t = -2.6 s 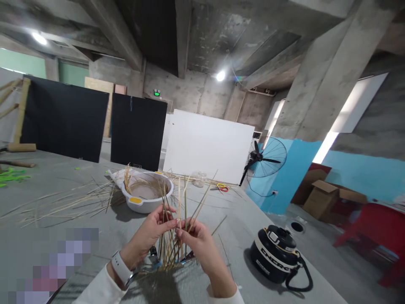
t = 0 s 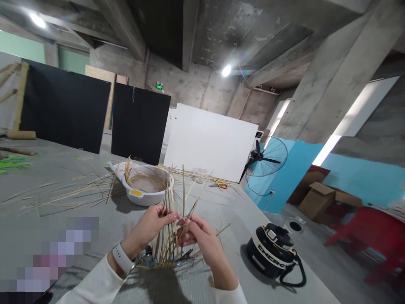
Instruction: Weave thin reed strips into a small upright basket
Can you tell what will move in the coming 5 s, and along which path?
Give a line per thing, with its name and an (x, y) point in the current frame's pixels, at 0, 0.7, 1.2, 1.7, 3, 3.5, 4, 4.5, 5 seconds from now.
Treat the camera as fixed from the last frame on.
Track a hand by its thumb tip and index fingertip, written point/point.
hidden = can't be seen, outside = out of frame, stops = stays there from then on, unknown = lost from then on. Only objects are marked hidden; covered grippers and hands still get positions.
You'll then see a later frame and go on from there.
left hand: (181, 214)/(177, 219) (181, 213)/(179, 211) (180, 211)/(180, 210) (180, 212)/(180, 209) (179, 215)/(179, 212) (177, 206)/(175, 207) (181, 211)/(177, 211) (183, 214)/(180, 215) (184, 216)/(180, 218)
right hand: (184, 217)/(179, 225) (180, 218)/(185, 229) (187, 214)/(186, 226) (190, 213)/(188, 226) (185, 220)/(183, 235) (190, 212)/(185, 222) (186, 215)/(184, 220) stops

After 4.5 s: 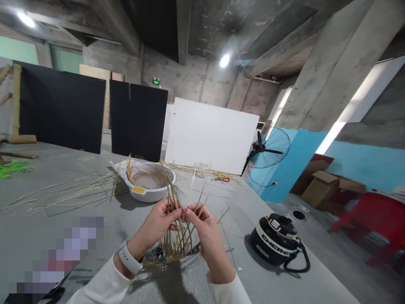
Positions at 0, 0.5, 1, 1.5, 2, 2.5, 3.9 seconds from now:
left hand: (186, 208)/(183, 209) (187, 210)/(183, 212) (183, 206)/(179, 207) (181, 206)/(178, 207) (181, 207)/(180, 208) (179, 200)/(177, 202) (181, 202)/(179, 205)
right hand: (188, 208)/(188, 211) (188, 207)/(190, 213) (194, 207)/(193, 212) (199, 202)/(199, 202) (193, 216)/(190, 208) (188, 218)/(186, 224) (184, 216)/(180, 220)

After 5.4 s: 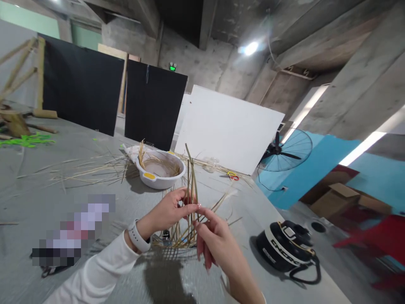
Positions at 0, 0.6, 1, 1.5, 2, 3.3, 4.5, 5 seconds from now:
partly woven reed basket: (185, 228) (190, 235) (195, 231) (195, 232) (198, 234) (193, 234) (199, 231) (198, 230)
left hand: (200, 206)/(198, 205) (206, 216)/(204, 216) (200, 228)/(197, 231) (200, 232)/(194, 229) (199, 251)/(198, 250) (199, 234)/(198, 214) (207, 224)/(203, 222) (206, 223)/(202, 222)
right hand: (194, 219)/(190, 212) (194, 225)/(194, 231) (205, 212)/(211, 222) (203, 215)/(210, 224) (204, 213)/(208, 223) (201, 213)/(200, 215) (209, 208)/(211, 221) (209, 211)/(206, 219)

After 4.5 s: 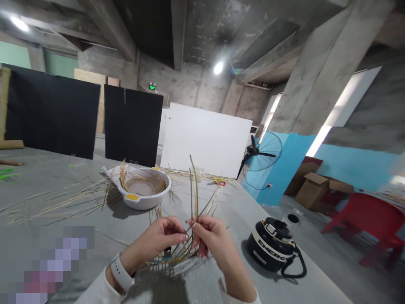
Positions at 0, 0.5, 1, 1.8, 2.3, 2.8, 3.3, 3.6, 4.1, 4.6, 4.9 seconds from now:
left hand: (188, 238)/(185, 236) (187, 236)/(184, 237) (189, 231)/(184, 232) (189, 228)/(181, 232) (189, 237)/(185, 244) (188, 231)/(189, 240) (184, 234)/(188, 242) (184, 235)/(186, 240) (180, 228)/(185, 231) (181, 220)/(186, 218) (182, 220)/(185, 218)
right hand: (189, 220)/(193, 233) (188, 223)/(187, 232) (196, 226)/(189, 225) (189, 225)/(184, 226) (188, 229)/(183, 228) (188, 229)/(182, 233) (193, 238)/(189, 245) (192, 240)/(186, 246) (190, 233)/(186, 241) (192, 224)/(189, 227) (194, 225)/(189, 228)

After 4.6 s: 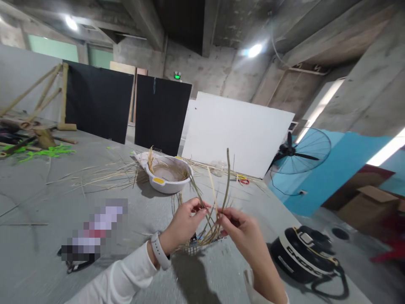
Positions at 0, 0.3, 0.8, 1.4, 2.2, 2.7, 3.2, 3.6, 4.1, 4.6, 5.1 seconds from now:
partly woven reed basket: (206, 230) (205, 230) (209, 237) (209, 240) (208, 235) (212, 234) (210, 239) (210, 239) (210, 237) (211, 239) (208, 239)
left hand: (208, 209)/(212, 209) (209, 209)/(211, 209) (216, 224)/(212, 220) (220, 227)/(216, 225) (218, 218)/(215, 216) (219, 216)/(216, 214) (220, 224)/(217, 212) (221, 224)/(215, 216) (218, 223)/(213, 217) (219, 226)/(213, 222) (212, 225)/(211, 223)
right hand: (219, 215)/(214, 217) (221, 217)/(214, 218) (220, 217)/(217, 226) (223, 224)/(223, 235) (220, 215)/(224, 227) (224, 212)/(223, 223) (223, 225)/(224, 235) (219, 212)/(222, 229) (221, 211)/(220, 217) (222, 213)/(224, 223) (218, 213)/(220, 223)

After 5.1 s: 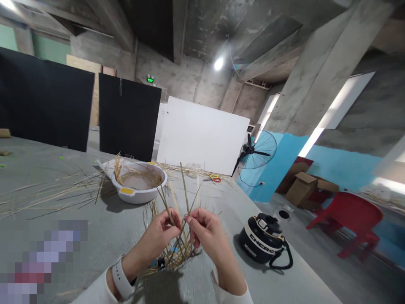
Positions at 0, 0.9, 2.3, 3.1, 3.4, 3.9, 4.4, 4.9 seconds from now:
partly woven reed basket: (176, 247) (181, 247) (173, 239) (169, 238) (170, 239) (169, 240) (170, 240) (172, 246)
left hand: (181, 230)/(179, 228) (188, 228)/(188, 230) (179, 214)/(180, 215) (176, 214)/(175, 213) (176, 213)/(171, 210) (177, 215)/(169, 211) (178, 218)/(171, 216) (182, 223)/(174, 221)
right hand: (186, 216)/(189, 226) (192, 215)/(193, 225) (189, 212)/(189, 220) (183, 212)/(183, 217) (183, 210)/(183, 213) (183, 212)/(183, 214) (184, 212)/(183, 215) (186, 218)/(186, 220)

